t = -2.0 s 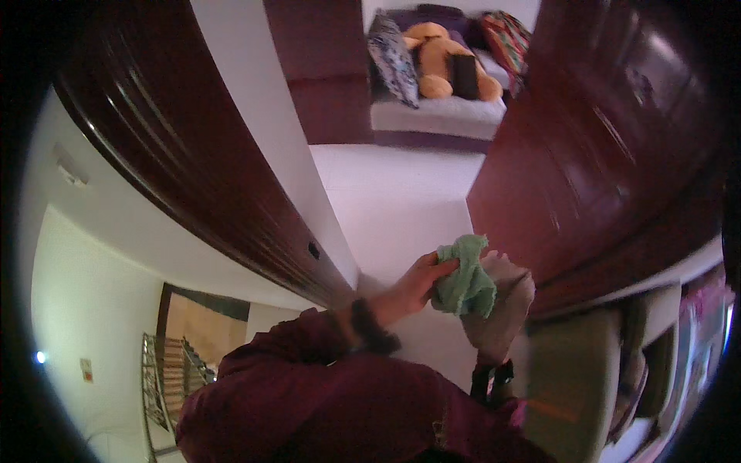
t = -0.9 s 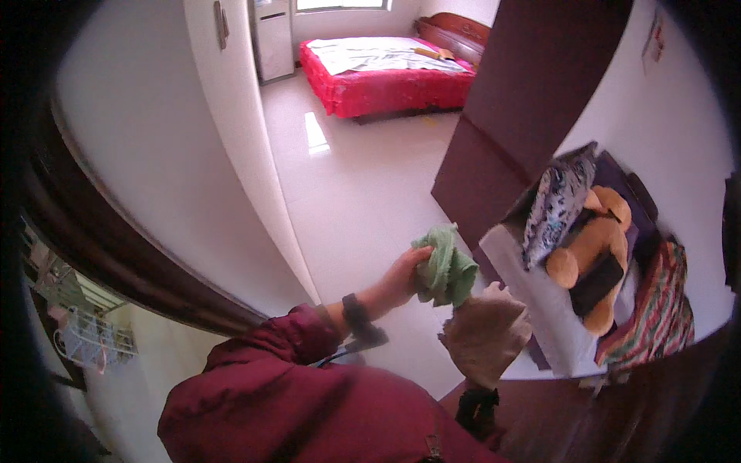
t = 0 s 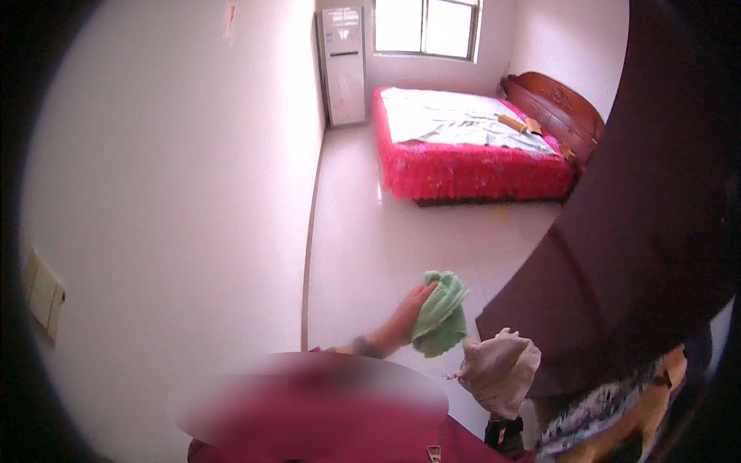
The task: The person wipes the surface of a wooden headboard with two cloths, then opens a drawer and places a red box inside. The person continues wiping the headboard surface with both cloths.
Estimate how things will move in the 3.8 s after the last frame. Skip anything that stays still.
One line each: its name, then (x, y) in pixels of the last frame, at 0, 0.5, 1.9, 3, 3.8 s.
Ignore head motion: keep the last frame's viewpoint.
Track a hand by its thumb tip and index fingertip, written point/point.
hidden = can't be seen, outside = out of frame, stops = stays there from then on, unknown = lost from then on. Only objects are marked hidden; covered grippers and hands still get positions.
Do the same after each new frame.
green cloth: (440, 313) (455, 178) (544, 107) (590, 136) (599, 155)
grayish-beige cloth: (501, 372) (478, 184) (565, 125) (608, 164) (614, 180)
left hand: (434, 286)/(446, 288) (453, 182)/(451, 173) (543, 105)/(546, 107) (590, 133)/(590, 136) (599, 152)/(598, 155)
right hand: (489, 356)/(501, 345) (470, 177)/(461, 170) (559, 124)/(566, 123) (605, 162)/(608, 163) (613, 179)/(614, 181)

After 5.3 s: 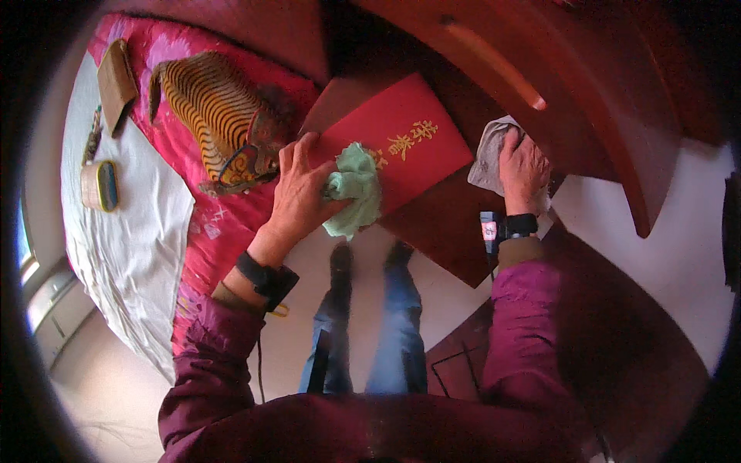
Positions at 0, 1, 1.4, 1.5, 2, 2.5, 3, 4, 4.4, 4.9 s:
green cloth: (354, 191) (322, 238) (323, 241) (318, 244) (303, 255) (290, 252) (283, 297) (238, 330) (257, 323) (250, 322)
grayish-beige cloth: (500, 154) (499, 150) (453, 103) (474, 126) (492, 159) (429, 94) (394, 97) (340, 162) (487, 213) (361, 145)
red certificate folder with gold lettering: (397, 145) (378, 198) (375, 194) (369, 196) (348, 207) (334, 201) (323, 251) (265, 286) (299, 278) (276, 271)
left hand: (340, 200)/(336, 166) (319, 250)/(304, 240) (320, 256)/(307, 245) (315, 258)/(301, 247) (298, 265)/(285, 259) (285, 265)/(273, 258) (279, 305)/(271, 296) (236, 334)/(232, 322) (252, 330)/(249, 312) (245, 323)/(241, 306)
right hand: (517, 130)/(536, 119) (497, 132)/(508, 127) (446, 98)/(464, 103) (462, 129)/(477, 122) (484, 151)/(502, 125) (415, 86)/(421, 57) (372, 68)/(371, 44) (327, 200)/(337, 178) (479, 201)/(503, 193) (352, 177)/(361, 151)

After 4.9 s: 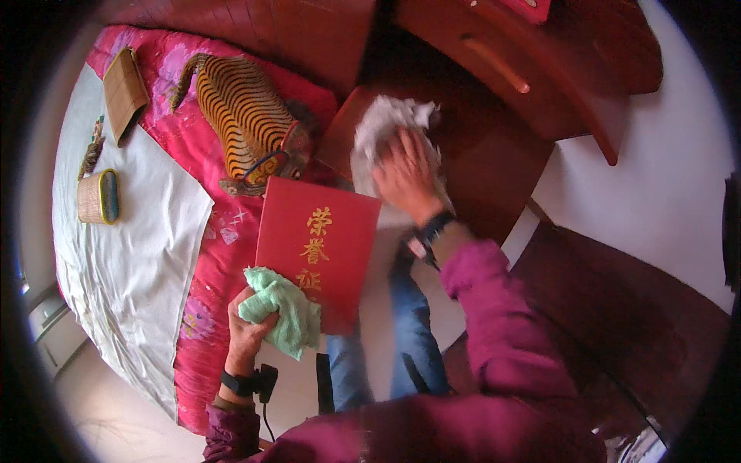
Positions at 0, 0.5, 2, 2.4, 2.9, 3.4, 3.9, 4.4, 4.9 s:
green cloth: (284, 310) (313, 292) (356, 212) (422, 162) outside outside outside hidden hidden
grayish-beige cloth: (391, 139) (457, 112) (526, 178) (512, 246) (632, 113) (614, 53) (626, 68) (593, 21) outside
red certificate folder with gold lettering: (317, 251) (346, 237) (479, 167) (517, 138) (501, 27) stops
red tin box with blue label: (527, 8) (527, 8) (527, 8) (527, 8) (527, 8) (527, 8) (527, 8) (527, 8) outside
left hand: (278, 312)/(274, 293) (307, 300)/(298, 291) (352, 212)/(351, 193) (425, 159)/(424, 145) outside outside outside unknown
right hand: (383, 168)/(391, 144) (451, 105)/(459, 85) (526, 175)/(536, 170) (507, 259)/(514, 243) (634, 147)/(641, 122) (598, 61)/(608, 46) (619, 89)/(627, 76) (569, 25)/(583, 18) outside

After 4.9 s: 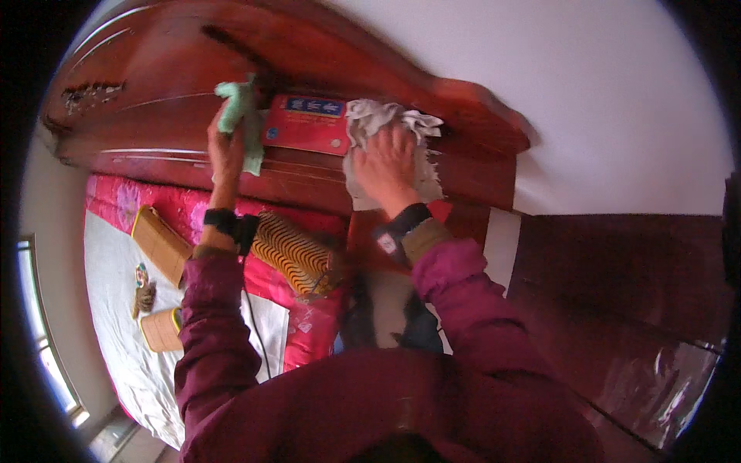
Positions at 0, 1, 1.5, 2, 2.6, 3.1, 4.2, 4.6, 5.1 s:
green cloth: (242, 116) (469, 163) (350, 133) (312, 135) (499, 185) (341, 131) (345, 191) (334, 192) hidden
grayish-beige cloth: (390, 139) (508, 184) (401, 168) (382, 156) (517, 211) (463, 167) (393, 182) (417, 189) (417, 189)
red tin box with blue label: (307, 124) (318, 132) (258, 131) (209, 135) (209, 135) (209, 135) hidden hidden hidden
left hand: (237, 124)/(234, 101) (465, 194)/(480, 169) (326, 166)/(335, 129) (302, 164)/(305, 130) (489, 211)/(499, 188) (336, 161)/(341, 131) (360, 158)/(332, 126) (362, 159)/(329, 115) (380, 300)/(386, 295)
right hand: (361, 152)/(373, 136) (492, 202)/(498, 175) (361, 167)/(367, 141) (335, 180)/(341, 145) (510, 229)/(514, 204) (465, 207)/(467, 181) (370, 184)/(366, 151) (475, 310)/(471, 302) (441, 295)/(435, 291)

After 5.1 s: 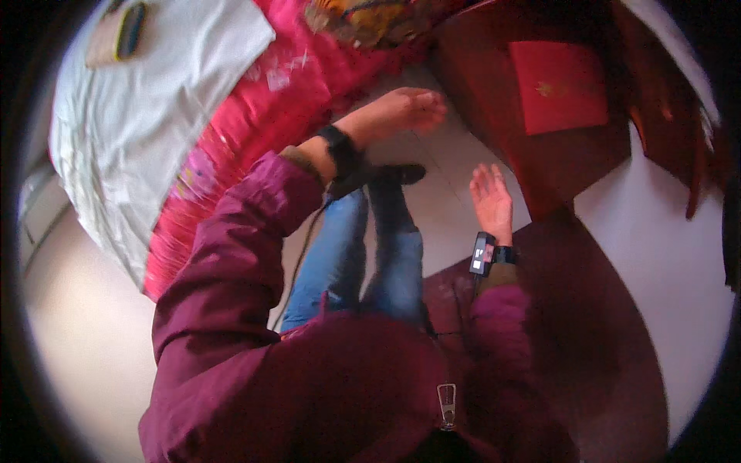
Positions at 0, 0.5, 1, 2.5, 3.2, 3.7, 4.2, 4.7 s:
red certificate folder with gold lettering: (558, 87) (558, 87) (558, 87) (538, 96) (523, 124) (542, 114) (492, 230) (450, 160)
wooden nightstand drawer: (463, 110) (463, 110) (463, 110) (440, 136) (437, 139) (439, 139) (441, 137) (420, 100)
left hand: (436, 99)/(444, 105) (472, 124)/(473, 112) (475, 127)/(475, 111) (412, 141)/(423, 140) (411, 140)/(423, 139) (412, 137)/(422, 134) (405, 137)/(422, 134) (408, 147)/(423, 141)
right hand: (500, 178)/(493, 166) (497, 195)/(497, 178) (483, 245)/(476, 234) (514, 139)/(528, 110) (520, 172)/(499, 171) (541, 154)/(526, 149) (500, 267)/(502, 256) (484, 204)/(481, 198)

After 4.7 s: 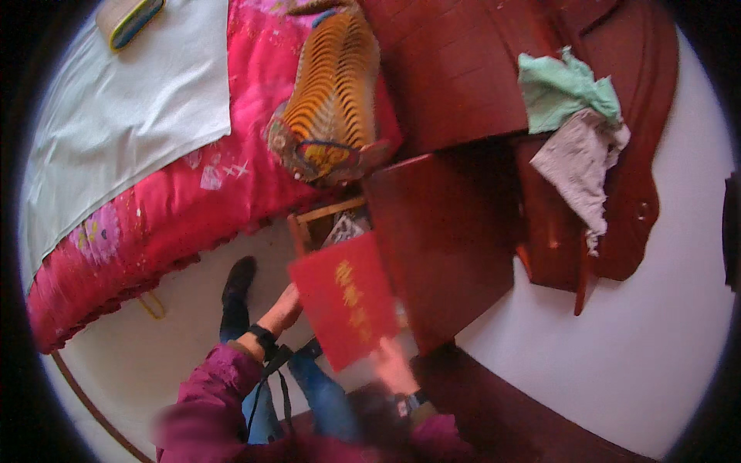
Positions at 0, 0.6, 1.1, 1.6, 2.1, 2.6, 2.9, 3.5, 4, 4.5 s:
green cloth: (562, 90) (562, 90) (562, 90) (562, 90) (562, 90) (562, 90) (562, 90) (562, 90) (562, 90) (607, 54)
red certificate folder with gold lettering: (346, 299) (352, 245) (352, 245) (352, 245) (352, 245) (352, 245) hidden hidden hidden hidden
red tin box with blue label: hidden outside outside outside (356, 294) (361, 290) (372, 273) (426, 264) (459, 64) outside
wooden nightstand drawer: (330, 234) (351, 280) (340, 267) (327, 279) (328, 247) (328, 236) (336, 224) (372, 215) hidden hidden
left hand: (305, 278)/(319, 275) (305, 277)/(322, 278) (300, 272)/(311, 272) (291, 278)/(305, 279) (304, 266)/(319, 266) (311, 257)/(327, 259) (335, 270)/(334, 258) (344, 253)/(349, 252) outside/(479, 75) unknown
right hand: (375, 343)/(372, 337) (375, 359)/(363, 354) outside outside (365, 333)/(397, 293) (360, 325)/(396, 294) (369, 314)/(414, 281) (416, 311)/(459, 279) (494, 212)/(564, 121) (649, 39)/(643, 52)

